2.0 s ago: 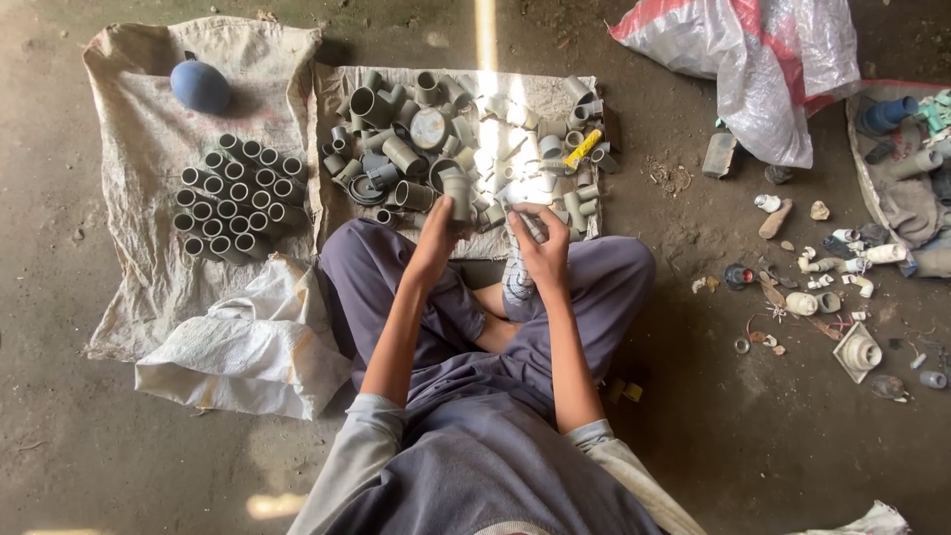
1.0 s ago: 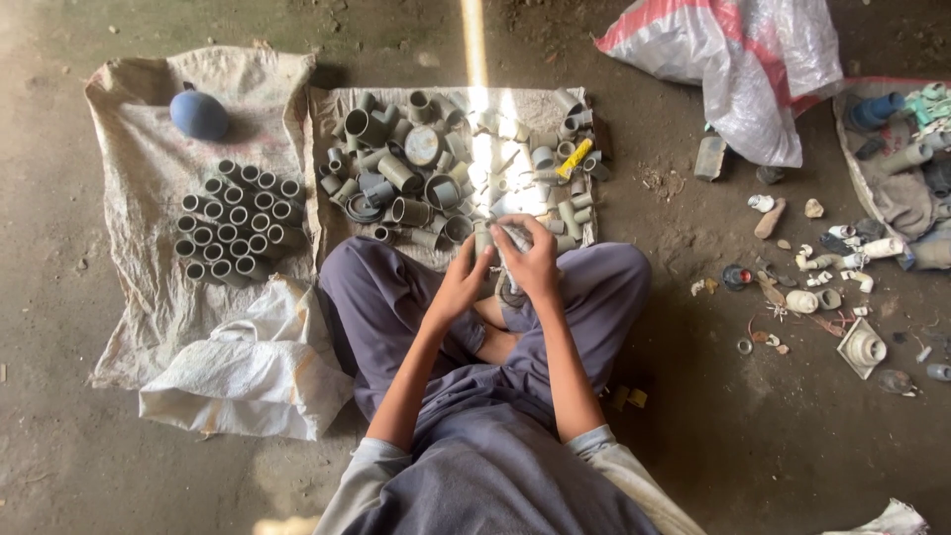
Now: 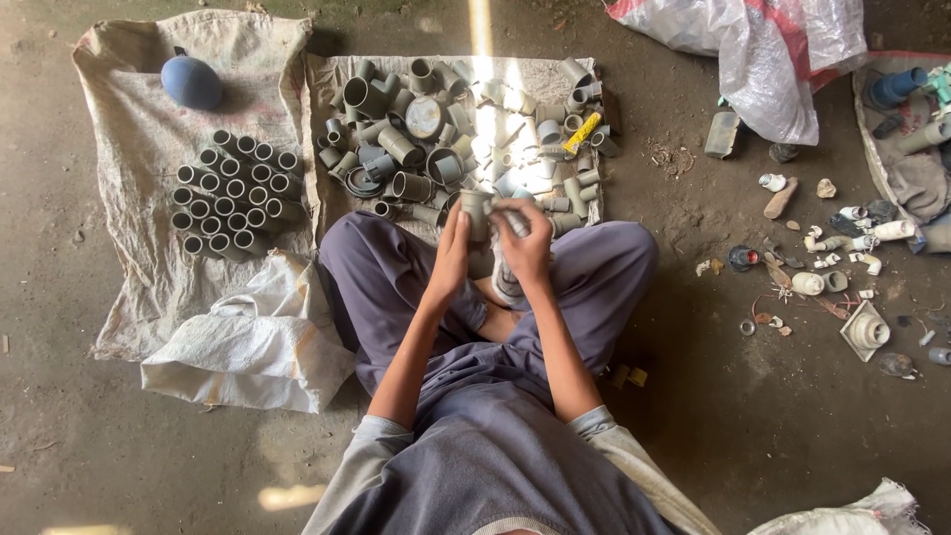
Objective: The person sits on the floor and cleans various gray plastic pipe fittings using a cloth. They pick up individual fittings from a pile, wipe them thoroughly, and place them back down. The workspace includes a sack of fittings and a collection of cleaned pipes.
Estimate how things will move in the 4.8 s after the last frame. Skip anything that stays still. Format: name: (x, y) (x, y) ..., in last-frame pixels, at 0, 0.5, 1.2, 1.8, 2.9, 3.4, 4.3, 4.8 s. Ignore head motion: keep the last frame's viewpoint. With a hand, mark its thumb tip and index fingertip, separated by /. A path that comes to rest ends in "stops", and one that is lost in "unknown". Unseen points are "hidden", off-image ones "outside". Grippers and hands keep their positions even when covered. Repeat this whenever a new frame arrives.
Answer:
left hand: (463, 212)/(467, 188) (453, 205)/(453, 181) (476, 215)/(479, 193) (451, 220)/(455, 196) (462, 218)/(443, 186) (464, 234)/(463, 203) (460, 227)/(468, 203) (457, 216)/(442, 181)
right hand: (488, 211)/(492, 207) (481, 215)/(486, 209) (490, 207)/(493, 203) (475, 225)/(480, 221) (476, 225)/(479, 219) (497, 219)/(499, 213) (500, 213)/(500, 207) (489, 214)/(493, 210)

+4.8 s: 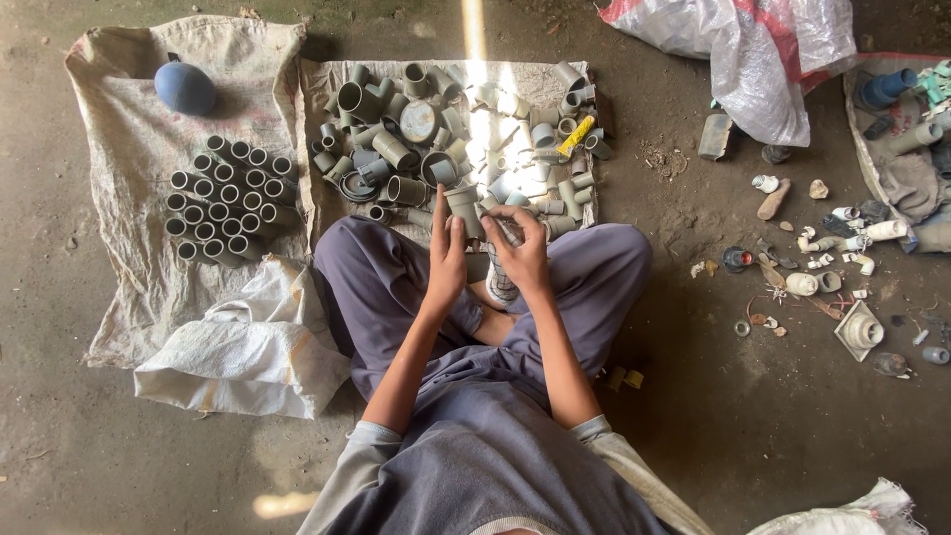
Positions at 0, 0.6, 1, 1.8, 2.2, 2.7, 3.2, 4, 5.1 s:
gray plastic pipe coupling: (464, 211) (487, 227) (481, 226) (472, 212) (471, 218) (459, 216) (475, 220) (473, 218) (468, 225)
white checked cloth: (501, 269) (507, 263) (517, 263) (510, 278) (516, 266) (505, 226) (504, 277) (501, 281) (490, 269)
left hand: (451, 220)/(435, 185) (476, 234)/(473, 197) (470, 233)/(471, 201) (462, 224)/(461, 191) (449, 226)/(454, 196) (441, 224)/(445, 191) (458, 227)/(459, 189) (464, 229)/(463, 194) (471, 228)/(473, 204)
right hand: (482, 217)/(487, 213) (508, 211)/(512, 210) (504, 214)/(507, 212) (481, 235)/(487, 228) (490, 224)/(493, 212) (534, 220)/(542, 224) (494, 225)/(500, 220) (485, 226)/(487, 222) (485, 218)/(486, 213)

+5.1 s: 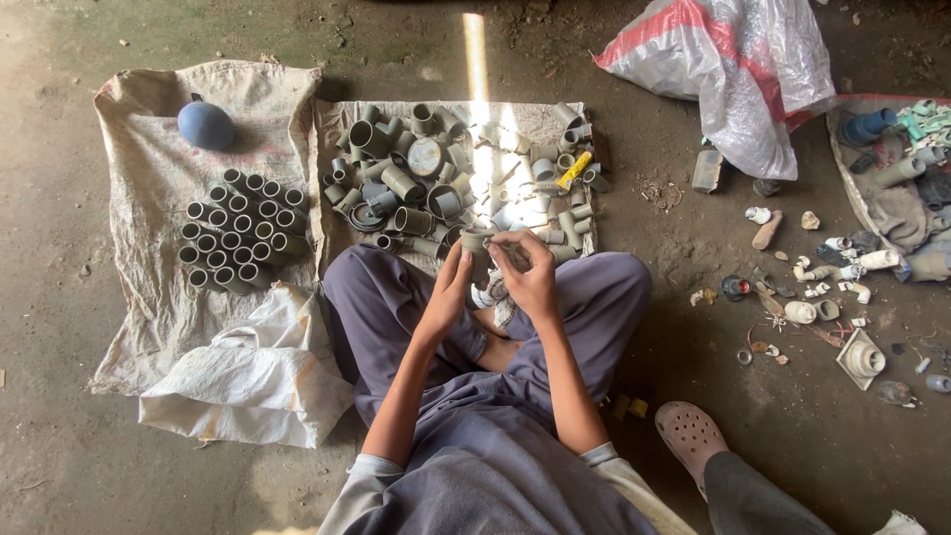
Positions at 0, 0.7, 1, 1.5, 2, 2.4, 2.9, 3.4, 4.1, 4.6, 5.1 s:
gray plastic pipe coupling: (474, 251) (478, 265) (473, 265) (473, 258) (481, 257) (479, 276) (473, 338) (484, 331) (482, 320) (482, 296) (473, 249)
white checked cloth: (495, 293) (492, 306) (490, 306) (497, 292) (505, 299) (495, 324) (497, 357) (503, 357) (503, 358) (496, 351) (481, 323)
left hand: (477, 253)/(478, 231) (481, 273)/(470, 233) (476, 274)/(473, 249) (472, 267)/(466, 256) (480, 267)/(472, 255) (478, 281)/(462, 265) (473, 346)/(476, 327) (484, 339)/(489, 323) (479, 329)/(488, 316) (479, 301)/(487, 291) (472, 259)/(478, 246)
right hand: (490, 244)/(491, 239) (496, 265)/(491, 249) (491, 263)/(490, 252) (488, 246)/(491, 247) (498, 253)/(501, 251) (494, 284)/(496, 281) (486, 338)/(487, 338) (493, 323)/(498, 317) (496, 317)/(497, 315) (487, 311)/(490, 310) (475, 280)/(478, 279)

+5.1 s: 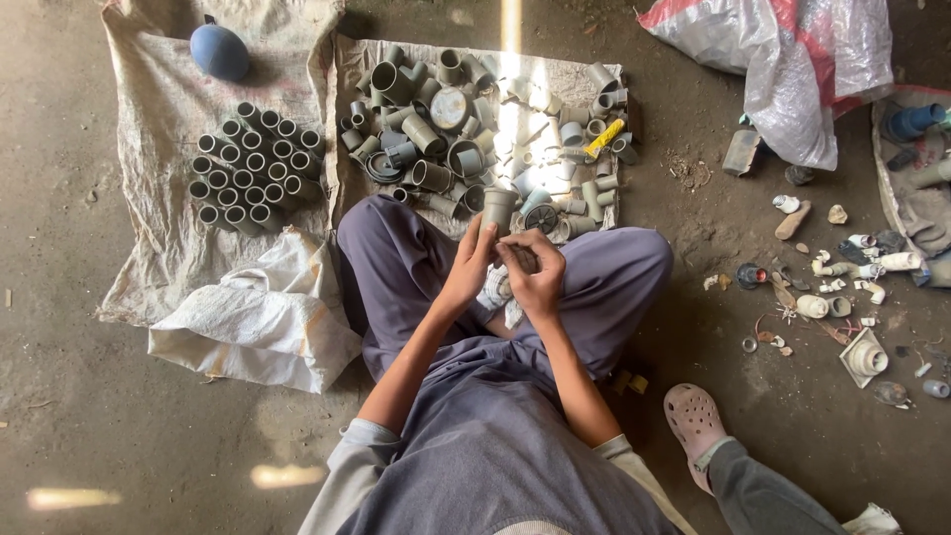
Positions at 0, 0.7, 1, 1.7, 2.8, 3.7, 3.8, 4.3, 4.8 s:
gray plastic pipe coupling: (498, 211) (497, 218) (498, 213) (494, 227) (492, 182) (509, 203) (511, 206) (506, 207) (496, 210)
white checked cloth: (501, 288) (515, 277) (516, 275) (514, 278) (525, 257) (519, 253) (517, 256) (513, 265) (504, 262)
left hand: (496, 222)/(502, 209) (491, 223)/(504, 217) (492, 217)/(506, 208) (490, 206)/(486, 210) (503, 202)/(468, 139) (512, 216)/(488, 163) (518, 218)/(495, 165) (513, 218)/(491, 173) (501, 221)/(482, 180)
right hand: (498, 243)/(503, 242) (505, 230)/(510, 229) (503, 226)/(509, 224) (514, 239)/(516, 229) (551, 227)/(563, 206) (527, 234)/(539, 233) (528, 228)/(540, 231) (513, 237)/(522, 231) (510, 239)/(504, 235)

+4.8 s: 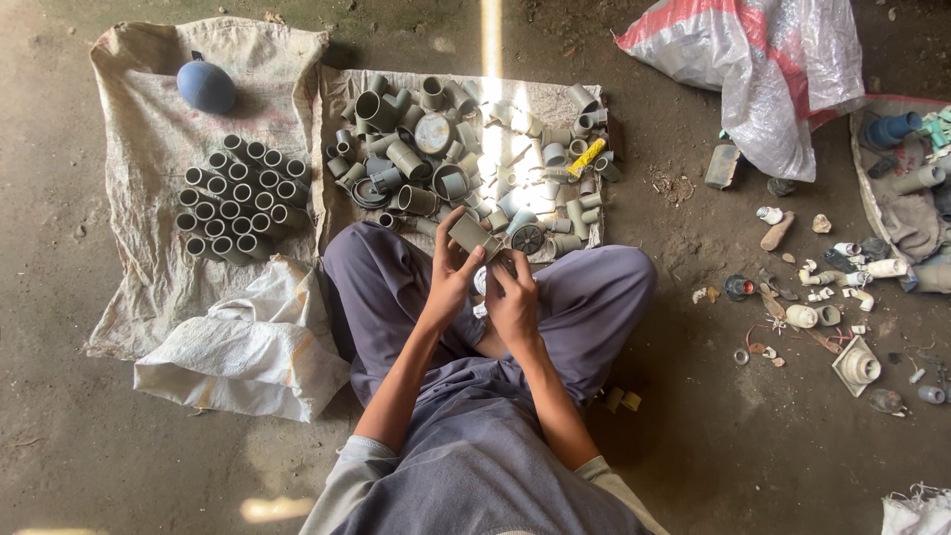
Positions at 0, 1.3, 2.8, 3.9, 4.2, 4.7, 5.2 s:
white checked cloth: (483, 288) (475, 312) (470, 324) (476, 303) (480, 297) (474, 319) (464, 329)
left hand: (479, 247)/(459, 207) (491, 257)/(467, 210) (502, 258)/(474, 228) (480, 249)/(456, 223) (482, 255)/(458, 227) (468, 260)/(473, 250) (480, 262)/(489, 245)
right hand: (489, 265)/(482, 261) (484, 282)/(474, 271) (488, 282)/(479, 277) (487, 279)/(485, 266) (496, 277)/(491, 269) (473, 278)/(466, 281) (484, 276)/(486, 283)

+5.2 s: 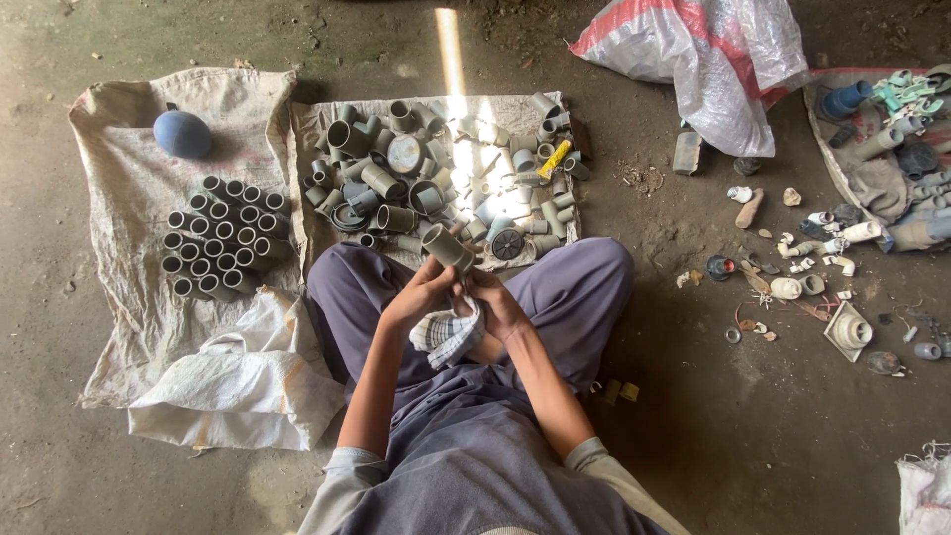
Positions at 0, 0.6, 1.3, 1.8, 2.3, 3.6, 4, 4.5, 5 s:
gray plastic pipe coupling: (447, 248) (461, 253) (456, 256) (458, 269) (460, 264) (463, 256) (459, 253) (477, 248) (458, 246)
left hand: (455, 266)/(463, 249) (463, 269)/(462, 256) (454, 272)/(456, 249) (459, 285)/(461, 251) (470, 266)/(464, 271) (461, 259)/(465, 253) (465, 257)/(468, 236) (470, 256)/(475, 228) (458, 262)/(457, 244)
right hand: (461, 280)/(463, 286) (459, 286)/(457, 287) (461, 290)/(456, 284) (466, 289)/(468, 299) (466, 281)/(467, 298) (458, 285)/(451, 294) (453, 288)/(447, 301) (481, 284)/(478, 302) (460, 278)/(458, 293)

